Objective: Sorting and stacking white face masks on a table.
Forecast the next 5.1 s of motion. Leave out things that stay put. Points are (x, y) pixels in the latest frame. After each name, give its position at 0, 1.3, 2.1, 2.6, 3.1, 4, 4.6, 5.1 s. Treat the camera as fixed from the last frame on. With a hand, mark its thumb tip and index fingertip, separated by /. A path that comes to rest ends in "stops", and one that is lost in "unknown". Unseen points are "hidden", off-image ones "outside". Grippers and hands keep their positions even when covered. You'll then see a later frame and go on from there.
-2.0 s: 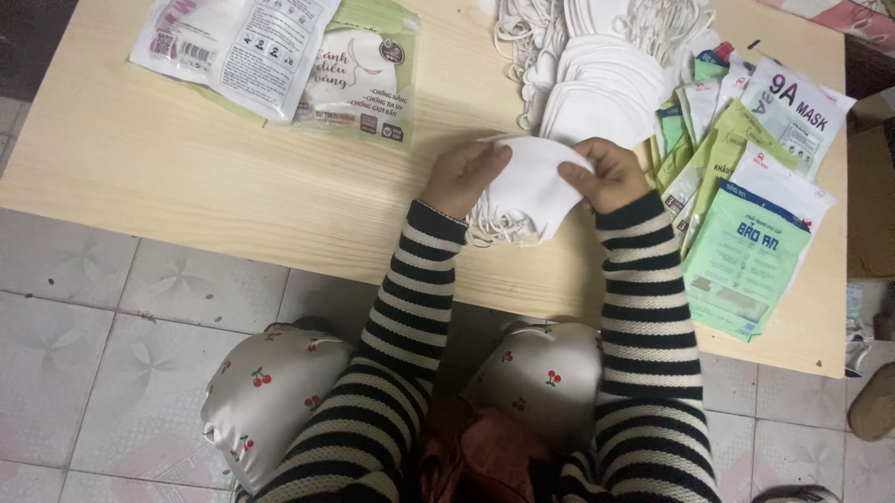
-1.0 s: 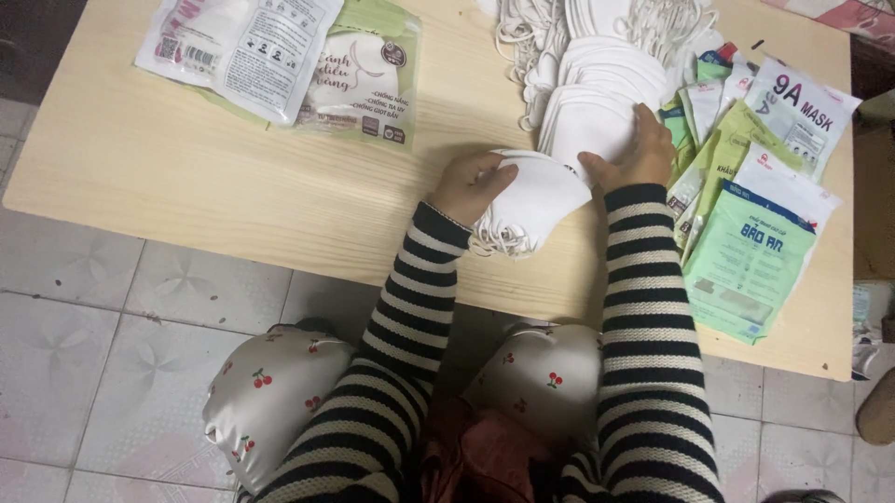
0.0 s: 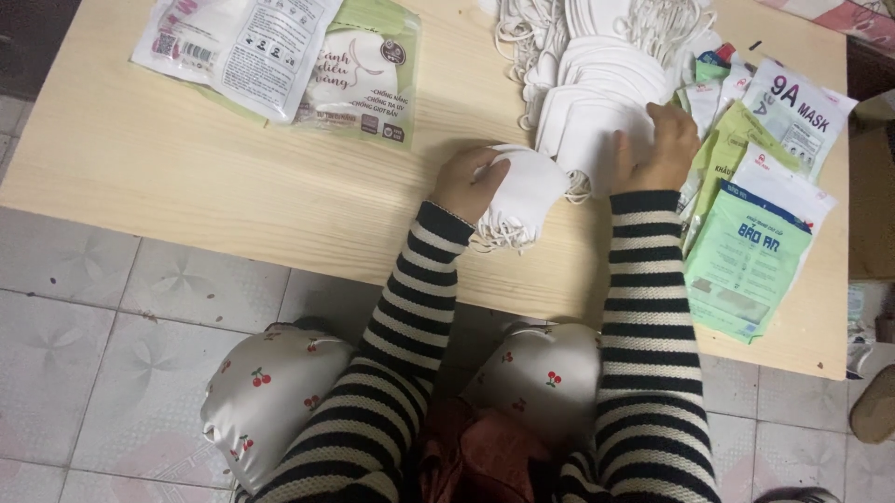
stack of white face masks: (519, 193) (503, 189) (516, 191) (521, 187) (516, 187) (517, 186) (512, 174) (427, 164)
white folded face mask: (604, 137) (550, 186) (540, 192) hidden hidden hidden hidden hidden
white folded face mask: hidden hidden hidden hidden (599, 135) (528, 179) hidden hidden
left hand: (514, 158)/(511, 163) (494, 141)/(508, 142) (504, 146)/(519, 159) (493, 146)/(508, 147) (484, 146)/(499, 145) (487, 141)/(506, 138) (493, 140)/(505, 120) (412, 124)/(433, 111)
right hand: (621, 127)/(650, 107) (556, 159)/(556, 157) (541, 157)/(547, 159) (582, 118)/(581, 123) (599, 151)/(639, 112) (554, 152)/(562, 152) (582, 131)/(572, 144) (468, 198)/(482, 131)

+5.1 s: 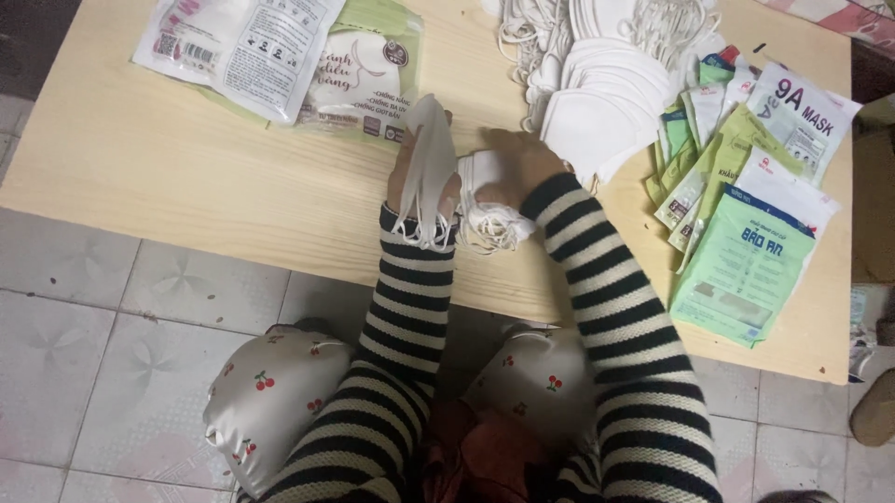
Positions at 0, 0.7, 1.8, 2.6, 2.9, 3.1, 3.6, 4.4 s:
stack of white face masks: (428, 165) (506, 170) (514, 196) stops
small bunch of white face masks: (488, 193) (585, 142) hidden hidden hidden hidden hidden hidden
left hand: (414, 125)/(435, 112) (473, 136)/(480, 109) (496, 164)/(514, 165) (500, 168)/(510, 146) stops
right hand: (469, 199)/(484, 132) (575, 154)/(581, 124) (517, 177)/(528, 158) (567, 158)/(629, 107) (583, 161)/(628, 118) (595, 154)/(628, 115) (609, 152)/(636, 121) (627, 147)/(634, 143)

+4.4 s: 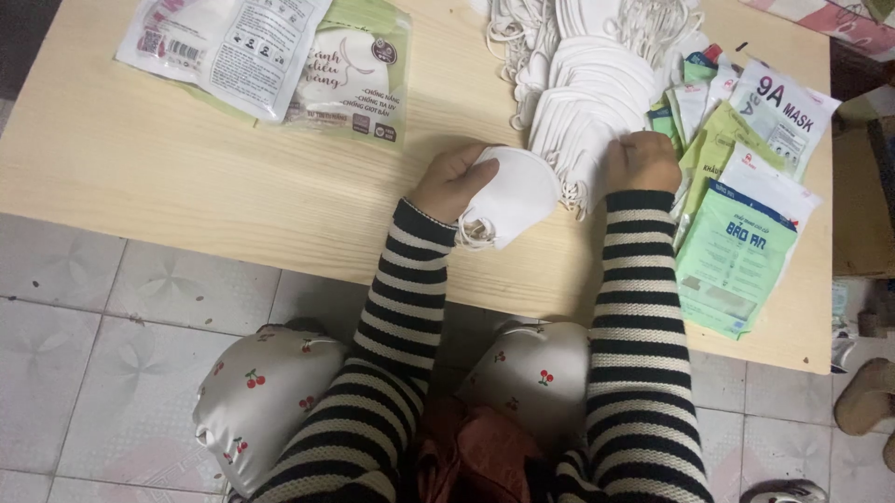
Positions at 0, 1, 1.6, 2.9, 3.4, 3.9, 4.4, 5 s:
white folded face mask: (598, 151) (529, 202) hidden hidden hidden hidden hidden hidden
white folded face mask: hidden hidden hidden hidden (587, 141) (592, 142) (597, 144) (520, 185)
right hand: (616, 144)/(623, 140) (526, 161)/(536, 153) (583, 160)/(622, 123) (515, 162)/(526, 157) (571, 158)/(622, 121) (584, 157)/(612, 137) (594, 149)/(618, 135) (515, 162)/(542, 139)

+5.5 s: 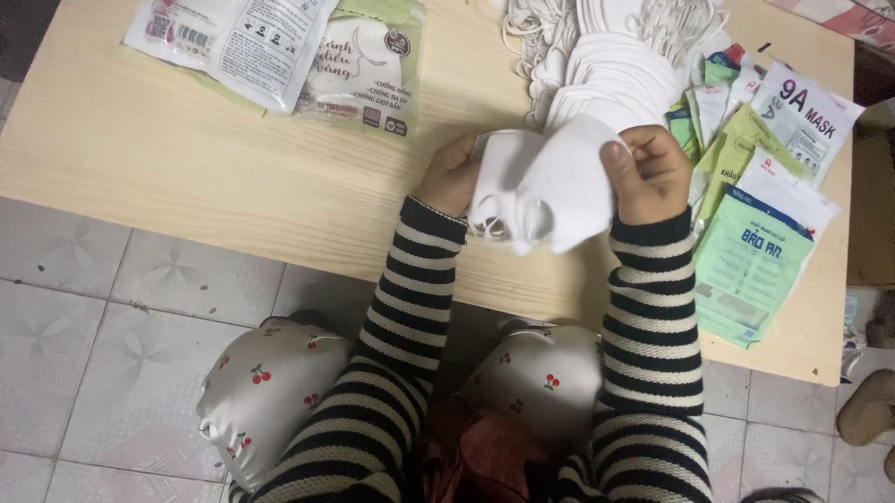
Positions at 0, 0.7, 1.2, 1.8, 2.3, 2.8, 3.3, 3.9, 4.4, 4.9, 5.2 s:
stack of white face masks: (503, 179) (509, 178) (516, 192) (506, 182) (524, 184) (525, 185) (523, 184) (518, 183) (503, 182) (516, 184) (518, 184)
white folded face mask: (571, 182) (518, 203) (532, 199) (542, 190) hidden hidden hidden hidden hidden hidden hidden
white folded face mask: hidden hidden hidden hidden hidden (595, 131) (598, 134) (621, 131) (535, 184) stops
left hand: (498, 145)/(504, 126) (494, 146)/(502, 133) (501, 154)/(518, 143) (494, 139)/(505, 126) (499, 147)/(503, 131) (504, 153)/(506, 131) (501, 152)/(504, 133) (496, 147)/(499, 127) (503, 154)/(505, 129) (484, 135)/(498, 123) (505, 161)/(507, 136)
right hand: (614, 138)/(619, 137) (528, 181)/(545, 173) (540, 170)/(556, 166) (560, 155)/(582, 148) (595, 118)/(603, 124) (585, 152)/(627, 124) (588, 149)/(631, 121) (624, 129)/(654, 124) (543, 164)/(549, 154) (532, 162)/(537, 143) (530, 159)/(537, 142)

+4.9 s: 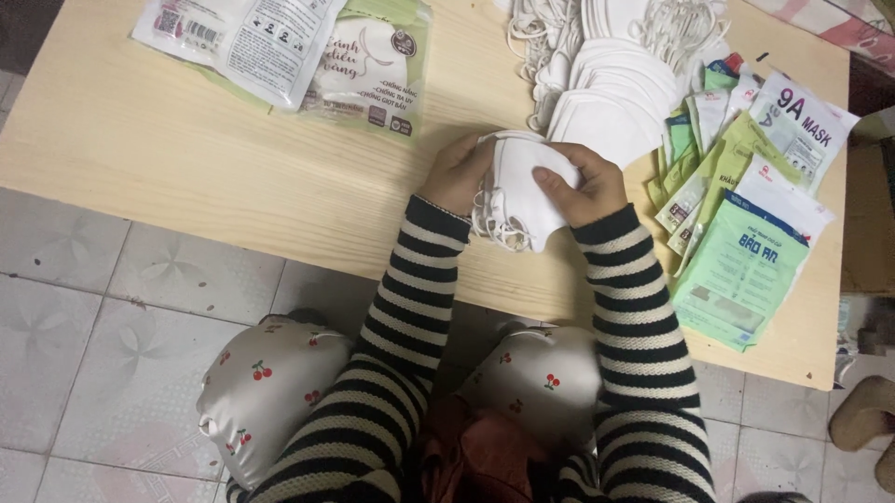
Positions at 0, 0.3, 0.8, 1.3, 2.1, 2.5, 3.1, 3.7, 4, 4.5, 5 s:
stack of white face masks: (520, 189) (521, 188) (504, 182) (519, 189) (533, 188) (513, 139) (507, 140) (529, 181) (514, 183) (519, 197) (521, 184)
white folded face mask: hidden hidden hidden hidden hidden (603, 137) (601, 146) (543, 180) hidden hidden hidden
left hand: (489, 139)/(503, 127) (510, 165)/(512, 141) (492, 136)/(503, 130) (504, 136)/(511, 140) (525, 188)/(533, 152) (498, 140)/(489, 114) (492, 139)/(479, 116) (524, 151)/(527, 137) (494, 165)/(461, 107) (485, 134)/(506, 152) (491, 135)/(510, 125)
right hand: (536, 166)/(542, 148) (533, 163)/(541, 147) (590, 143)/(582, 138) (545, 158)/(545, 162) (536, 181)/(561, 165) (593, 156)/(650, 111) (613, 157)/(646, 135) (574, 158)/(580, 151) (535, 196)/(564, 147) (513, 218)/(531, 189) (516, 223)/(538, 174)

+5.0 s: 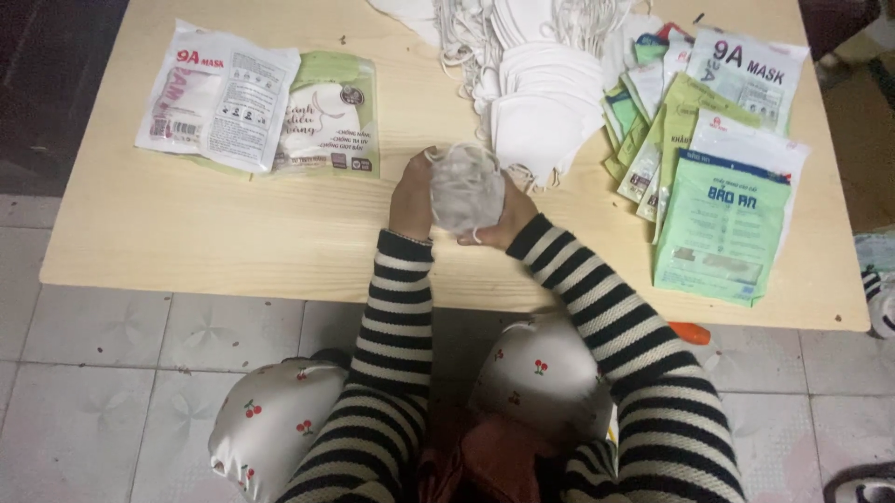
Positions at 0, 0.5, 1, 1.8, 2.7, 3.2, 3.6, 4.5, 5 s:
stack of white face masks: (466, 190) (468, 190) (471, 197) (461, 190) (425, 198) stops
left hand: (423, 154)/(444, 142) (436, 162)/(443, 156) (397, 152)/(411, 149) (430, 166)/(425, 139) (386, 149)/(411, 148) (391, 148)/(418, 154) (393, 149)/(425, 144) stops
right hand: (470, 226)/(482, 178) (491, 203)/(489, 184) (492, 198)/(484, 177) (471, 187)/(477, 169) (441, 193)/(429, 173) (440, 205)/(433, 178) (449, 188)/(442, 163) (437, 206)/(432, 176) (444, 201)/(435, 190)

